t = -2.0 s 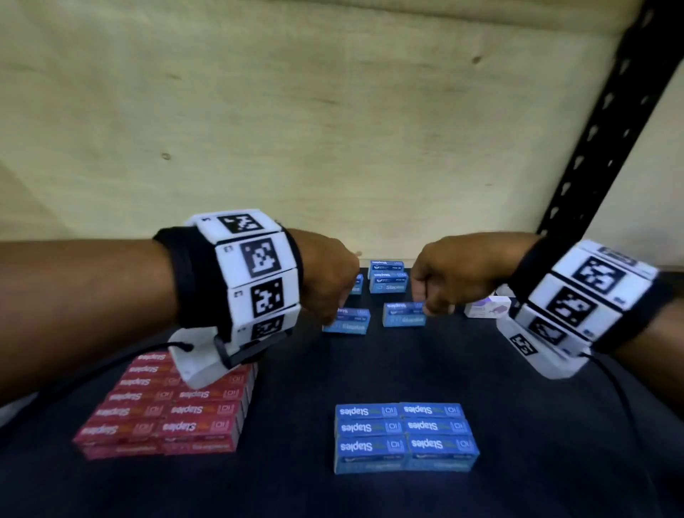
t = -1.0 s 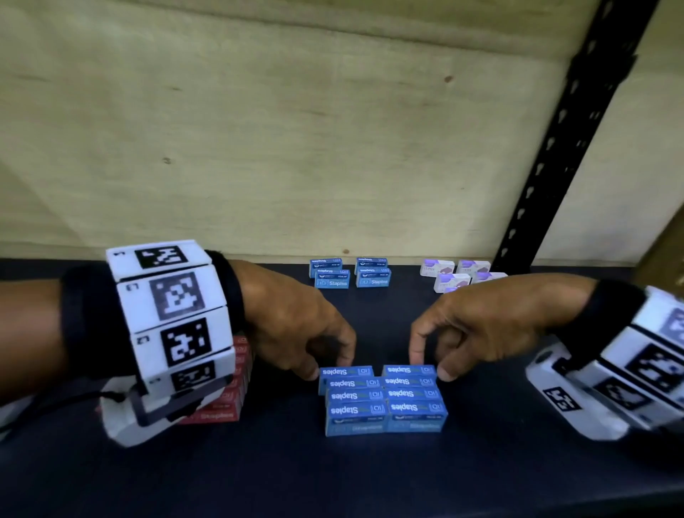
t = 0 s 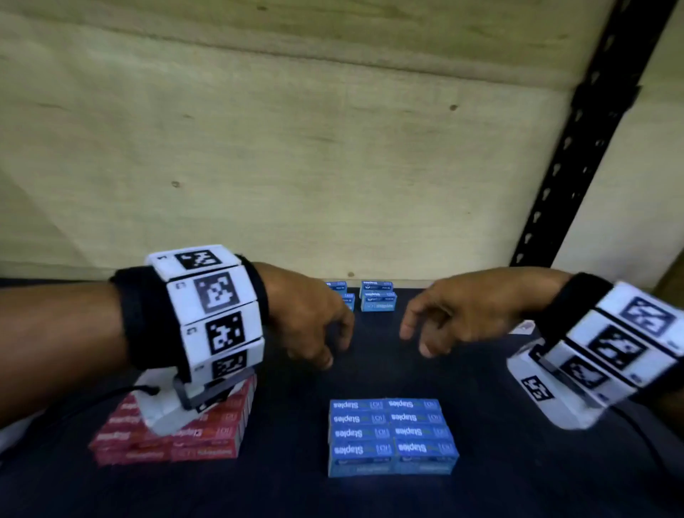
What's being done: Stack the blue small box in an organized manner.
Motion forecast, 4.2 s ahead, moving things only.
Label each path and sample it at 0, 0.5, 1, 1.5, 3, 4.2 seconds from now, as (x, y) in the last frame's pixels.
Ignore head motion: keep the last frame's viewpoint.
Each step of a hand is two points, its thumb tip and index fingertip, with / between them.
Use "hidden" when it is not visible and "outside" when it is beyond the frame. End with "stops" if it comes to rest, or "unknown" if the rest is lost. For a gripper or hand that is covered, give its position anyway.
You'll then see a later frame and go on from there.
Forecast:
small blue staples box: (348, 302) (348, 302) (341, 299) (338, 370) (351, 392) (351, 392)
small blue staples box: (378, 301) (378, 301) (378, 309) (401, 368) (402, 392) (402, 392)
small blue staples box: (337, 286) (337, 286) (337, 286) (337, 286) (337, 286) (338, 316)
small blue staples box: (376, 286) (376, 286) (376, 286) (376, 286) (376, 286) (378, 309)
left hand: (332, 363)/(349, 348) (325, 305)/(317, 289) (325, 306)/(319, 293) (322, 368)/(321, 356) (308, 380)/(342, 372) (327, 306)/(326, 300)
right hand: (424, 356)/(403, 346) (396, 302)/(391, 290) (391, 312)/(389, 302) (413, 371)/(411, 361) (438, 394)/(411, 383) (386, 314)/(389, 309)

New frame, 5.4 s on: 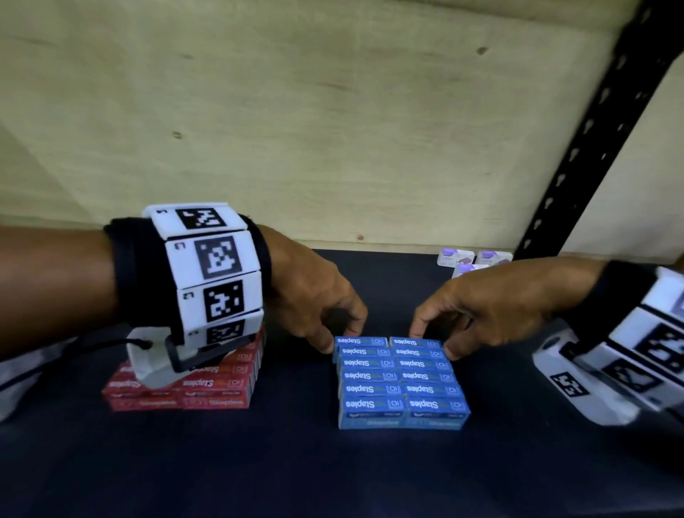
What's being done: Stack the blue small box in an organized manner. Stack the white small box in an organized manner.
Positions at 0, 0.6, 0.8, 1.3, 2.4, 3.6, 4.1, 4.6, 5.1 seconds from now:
small white and purple box: hidden (482, 286) (482, 286) (482, 286) (482, 286) (488, 294) (495, 327) (504, 371) (508, 371)
small white and purple box: hidden hidden (534, 285) (534, 285) (534, 285) (530, 291) (538, 334) (561, 373) (559, 372)
left hand: (339, 351)/(350, 342) (396, 348)/(368, 321) (389, 426)/(367, 344) (375, 417)/(368, 347) (456, 298)/(435, 268) (482, 297)/(475, 291) unknown
right hand: (438, 360)/(408, 355) (475, 408)/(423, 335) (480, 439)/(434, 340) (457, 435)/(427, 353) (528, 299)/(517, 266) (542, 293)/(539, 281) (547, 338)/(543, 329) (579, 385)/(572, 368) (575, 385)/(568, 368)

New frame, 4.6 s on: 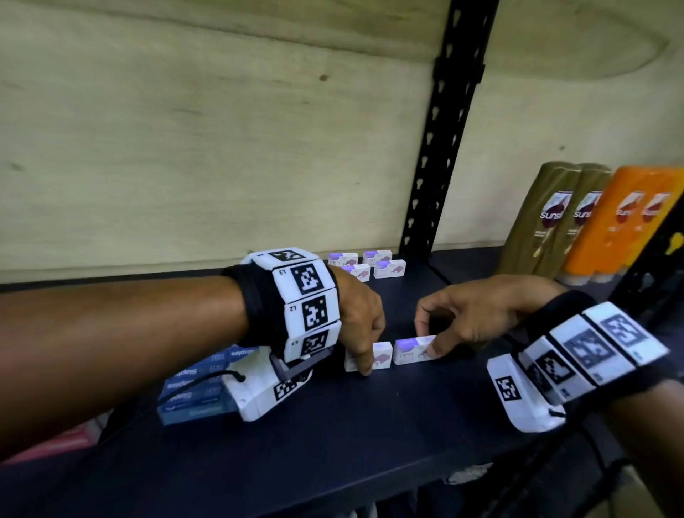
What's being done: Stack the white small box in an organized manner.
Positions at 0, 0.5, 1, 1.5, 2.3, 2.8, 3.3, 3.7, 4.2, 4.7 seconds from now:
small white and purple box: (358, 272) (358, 272) (358, 272) (358, 272) (356, 277) (359, 320) (354, 345) (354, 348) (362, 348) (365, 346)
small white and purple box: (389, 268) (389, 268) (389, 268) (389, 268) (392, 269) (402, 310) (414, 332) (416, 336) (409, 336) (409, 336)
left hand: (373, 364)/(362, 345) (381, 360)/(369, 343) (391, 368)/(370, 347) (351, 281)/(335, 262) (349, 275)/(340, 270) (353, 319)/(345, 311) (344, 352)/(338, 337) (337, 345)/(360, 336) (349, 348)/(368, 340) (350, 350)/(372, 339)
right hand: (427, 357)/(423, 343) (424, 358)/(420, 344) (426, 364)/(416, 342) (413, 275)/(408, 263) (406, 271)/(403, 266) (423, 307)/(417, 306) (435, 337)/(426, 332) (449, 331)/(419, 335) (429, 332)/(410, 336) (433, 326)/(406, 331)

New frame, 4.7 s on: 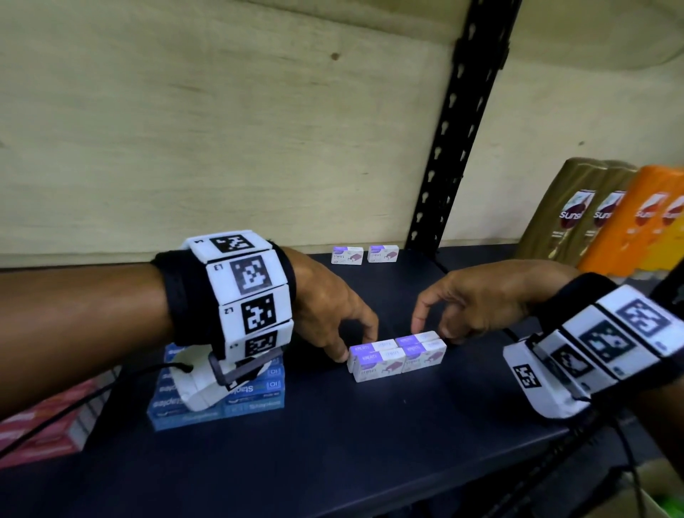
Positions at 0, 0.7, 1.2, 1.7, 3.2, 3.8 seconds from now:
small white and purple box: (346, 255) (346, 255) (351, 252) (348, 258) (372, 338) (370, 337)
small white and purple box: (383, 253) (383, 253) (383, 253) (384, 257) (415, 332) (413, 330)
left hand: (355, 353)/(378, 342) (329, 258)/(327, 240) (341, 252)/(337, 246) (343, 255)/(333, 258) (336, 358)/(360, 342) (333, 355)/(353, 325)
right hand: (443, 330)/(414, 334) (400, 260)/(395, 244) (395, 254)/(393, 253) (394, 258)/(396, 257) (430, 330)/(412, 333) (425, 325)/(410, 311)

